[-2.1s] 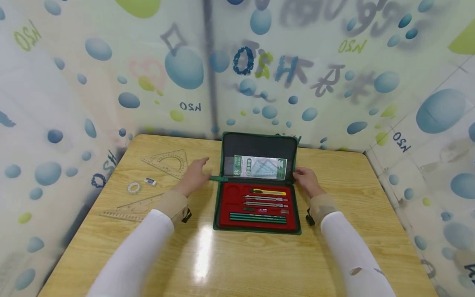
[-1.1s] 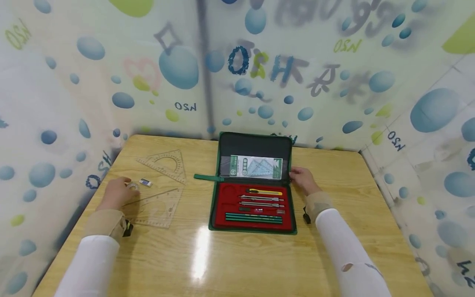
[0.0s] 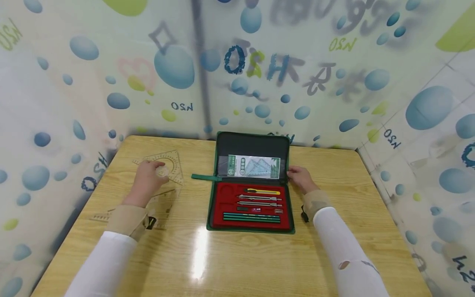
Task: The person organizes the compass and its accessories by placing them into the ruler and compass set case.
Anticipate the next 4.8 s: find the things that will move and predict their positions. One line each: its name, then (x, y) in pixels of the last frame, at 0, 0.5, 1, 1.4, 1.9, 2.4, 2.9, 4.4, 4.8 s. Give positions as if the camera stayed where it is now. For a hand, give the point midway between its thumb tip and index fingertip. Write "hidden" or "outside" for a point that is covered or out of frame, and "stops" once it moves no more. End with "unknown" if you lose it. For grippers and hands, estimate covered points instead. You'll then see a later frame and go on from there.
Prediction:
small clear tape roll: (162, 172) (192, 177) (223, 187) (229, 191) stops
left hand: (160, 171) (192, 177) (222, 187) (228, 191) (226, 191) (226, 190) (227, 197) (142, 178) (134, 183)

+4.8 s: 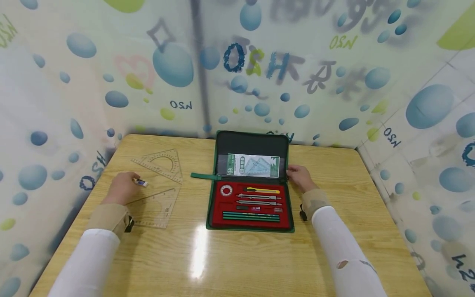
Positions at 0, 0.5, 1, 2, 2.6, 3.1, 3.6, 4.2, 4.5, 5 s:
white and blue eraser: (141, 182) (142, 182) (143, 180) (189, 176) (214, 197) (225, 205) stops
left hand: (133, 182) (137, 184) (138, 183) (184, 179) (208, 200) (220, 207) (222, 207) (221, 207) (221, 206) (176, 191)

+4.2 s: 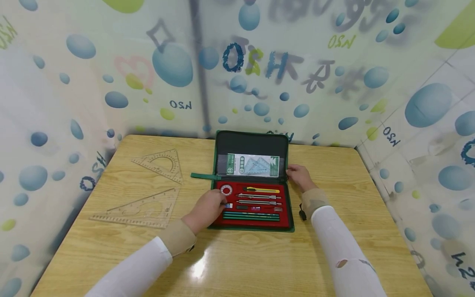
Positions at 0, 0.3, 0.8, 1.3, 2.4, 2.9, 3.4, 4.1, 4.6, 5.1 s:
long clear set square: (145, 210) (145, 210) (145, 210) (145, 208) (154, 201) (159, 185) (179, 165) (241, 164) (259, 162) (265, 157)
left hand: (221, 207) (221, 206) (176, 190) (160, 205) (157, 189) (163, 176) (190, 160) (250, 161) (270, 162) (275, 155)

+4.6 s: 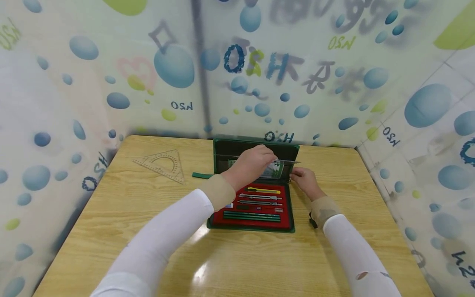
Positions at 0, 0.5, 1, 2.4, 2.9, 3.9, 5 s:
long clear set square: (261, 161) (267, 157) (270, 157) (261, 159) (255, 159) stops
left hand: (271, 162) (276, 155) (277, 155) (257, 156) (248, 156) (246, 158) (248, 154)

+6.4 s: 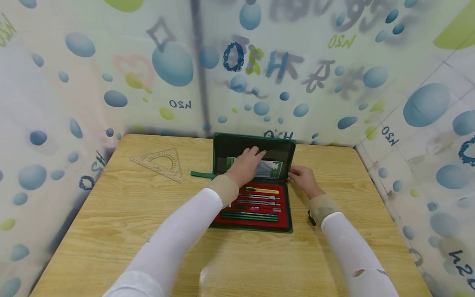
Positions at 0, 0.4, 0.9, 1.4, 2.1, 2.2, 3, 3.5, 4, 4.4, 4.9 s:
clear set square with protractor: (162, 163) (162, 163) (162, 163) (159, 162) (161, 180) (161, 180) (159, 185) (163, 188) (166, 188) (163, 190) (158, 187)
left hand: (258, 159) (258, 163) (226, 161) (170, 168) (145, 179) (142, 179) (136, 184) (156, 176) (157, 176) (153, 179) (152, 170)

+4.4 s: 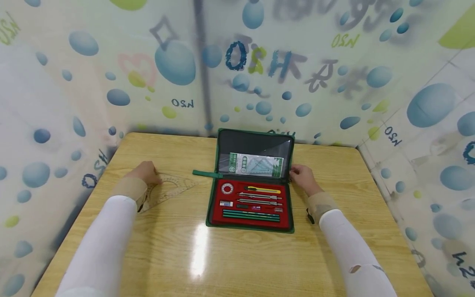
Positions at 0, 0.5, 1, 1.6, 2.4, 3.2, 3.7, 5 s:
clear set square with protractor: (165, 189) (160, 186) (141, 173) (235, 150) (260, 151) (258, 153) (254, 152) (254, 154)
left hand: (155, 177) (154, 169) (159, 151) (222, 143) (258, 145) (254, 140) stops

